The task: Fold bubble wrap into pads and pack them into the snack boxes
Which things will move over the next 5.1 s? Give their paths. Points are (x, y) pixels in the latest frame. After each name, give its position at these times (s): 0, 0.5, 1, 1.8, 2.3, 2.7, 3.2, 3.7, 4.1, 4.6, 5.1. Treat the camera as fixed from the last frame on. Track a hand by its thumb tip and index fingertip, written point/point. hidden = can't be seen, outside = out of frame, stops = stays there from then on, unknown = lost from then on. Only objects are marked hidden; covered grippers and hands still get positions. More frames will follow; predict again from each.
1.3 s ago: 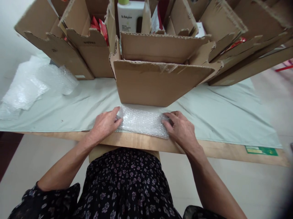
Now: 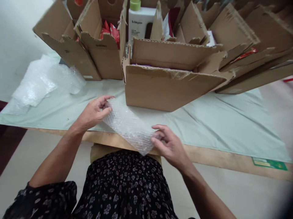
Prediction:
short bubble wrap sheet: (130, 126) (116, 110) (112, 106) (113, 105) (114, 103) (115, 101) (111, 108) (111, 110) (111, 112) (114, 113) (109, 119)
left hand: (111, 108)/(114, 98) (116, 90)/(121, 85) (113, 122)/(117, 115) (109, 122)/(114, 117) (109, 115)/(111, 107) (109, 113)/(108, 101) (107, 122)/(110, 118) (106, 117)/(110, 115) (109, 123)/(109, 116) (106, 114)/(109, 112) (102, 118)/(98, 106)
right hand: (151, 137)/(149, 128) (122, 125)/(117, 113) (120, 119)/(119, 119) (122, 123)/(122, 118) (121, 122)/(125, 106) (121, 119)/(117, 115) (118, 120)/(115, 121) (121, 121)/(117, 118) (119, 121)/(117, 122) (120, 122)/(115, 116) (117, 120)/(114, 119)

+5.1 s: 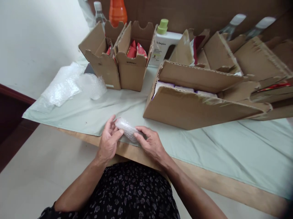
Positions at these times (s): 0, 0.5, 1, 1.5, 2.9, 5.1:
short bubble wrap sheet: (127, 130) (135, 137) (152, 149) (170, 149) (189, 117) (188, 92)
left hand: (121, 128)/(116, 115) (134, 137)/(131, 120) (146, 142)/(144, 141) (158, 139)/(155, 139) (157, 100)/(151, 100) (182, 85)/(171, 89)
right hand: (135, 133)/(131, 131) (146, 145)/(147, 142) (171, 159)/(156, 141) (218, 163)/(203, 139) (273, 136)/(275, 136) (221, 92)/(233, 100)

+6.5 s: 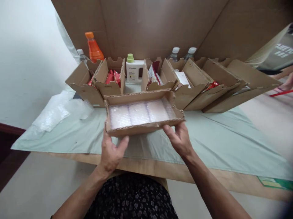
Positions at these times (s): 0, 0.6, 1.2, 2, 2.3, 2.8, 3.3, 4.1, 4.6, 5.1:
cardboard box with purple packs: (142, 116) (124, 116) (123, 113) (134, 92) (133, 87) stops
long bubble wrap sheet: (80, 109) (80, 109) (80, 109) (80, 109) (80, 109) (80, 109) (80, 109) (94, 121) (121, 124) (118, 126)
left hand: (125, 134)/(111, 119) (128, 159)/(108, 142) (133, 160)/(116, 143) (143, 129)/(141, 112) (141, 120)/(141, 106) (136, 124)/(138, 117) (80, 125)/(73, 117) (86, 126)/(84, 125) (99, 118)/(104, 121) (104, 122)/(105, 121)
right hand: (161, 124)/(161, 109) (146, 104)/(149, 91) (142, 111)/(144, 97) (149, 108)/(145, 105) (148, 108)/(144, 106) (148, 107)/(145, 106) (146, 107)/(144, 107) (143, 108)/(142, 109) (140, 112)/(138, 114) (123, 131)/(124, 124)

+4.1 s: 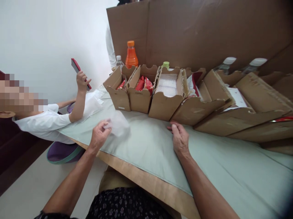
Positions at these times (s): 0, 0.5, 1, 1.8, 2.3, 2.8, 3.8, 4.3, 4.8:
long bubble wrap sheet: (118, 124) (144, 134) (141, 135) (140, 137) (137, 140) (146, 135) (179, 158) (174, 155) (174, 154)
left hand: (111, 127)/(110, 125) (124, 123)/(127, 126) (128, 128)/(128, 127) (129, 127)/(129, 128) (124, 125)/(124, 126) (126, 125)/(126, 126) (137, 142)/(139, 143) (139, 142)/(139, 140) (137, 143)/(139, 142)
right hand: (172, 124)/(169, 123) (168, 127)/(164, 127) (145, 142)/(146, 135) (145, 146)/(145, 137) (145, 145)/(147, 137) (172, 133)/(169, 131) (234, 182)/(249, 175) (211, 162)/(211, 163) (212, 160)/(216, 162)

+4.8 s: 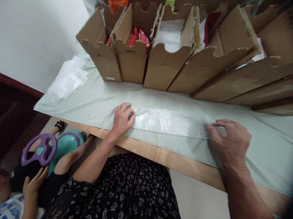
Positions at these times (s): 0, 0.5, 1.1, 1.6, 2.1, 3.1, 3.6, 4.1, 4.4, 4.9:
long bubble wrap sheet: (170, 123) (177, 115) (174, 130) (168, 138) (167, 138) (163, 123) (165, 122) (167, 121) (166, 121) (181, 124)
left hand: (132, 116)/(134, 115) (127, 114)/(128, 114) (120, 134)/(120, 141) (125, 130)/(129, 133) (126, 119)/(123, 120) (155, 116)/(159, 104) (143, 117)/(144, 103) (131, 120)/(131, 107) (141, 132)/(145, 118) (133, 121)/(135, 119)
right hand: (208, 124)/(211, 126) (223, 132)/(229, 134) (230, 153)/(234, 143) (200, 165)/(196, 154) (208, 139)/(210, 142) (166, 118)/(167, 104) (196, 129)/(200, 117) (220, 143)/(218, 133) (215, 148)/(203, 141) (257, 146)/(246, 150)

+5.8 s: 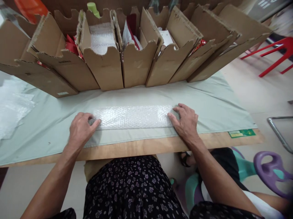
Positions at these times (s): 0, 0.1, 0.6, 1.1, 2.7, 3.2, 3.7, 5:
long bubble wrap sheet: (134, 117) (133, 117) (128, 116) (128, 117) (127, 114) (124, 114) (122, 114) (118, 115)
left hand: (98, 120)/(93, 119) (99, 120)/(95, 122) (96, 120)/(88, 109) (96, 121)/(93, 115) (90, 118)/(90, 118) (87, 118)/(85, 116) (86, 118)/(84, 116) (83, 124)/(68, 113)
right hand: (169, 113)/(171, 110) (166, 114)/(168, 113) (163, 111)/(166, 103) (164, 110)/(165, 105) unknown

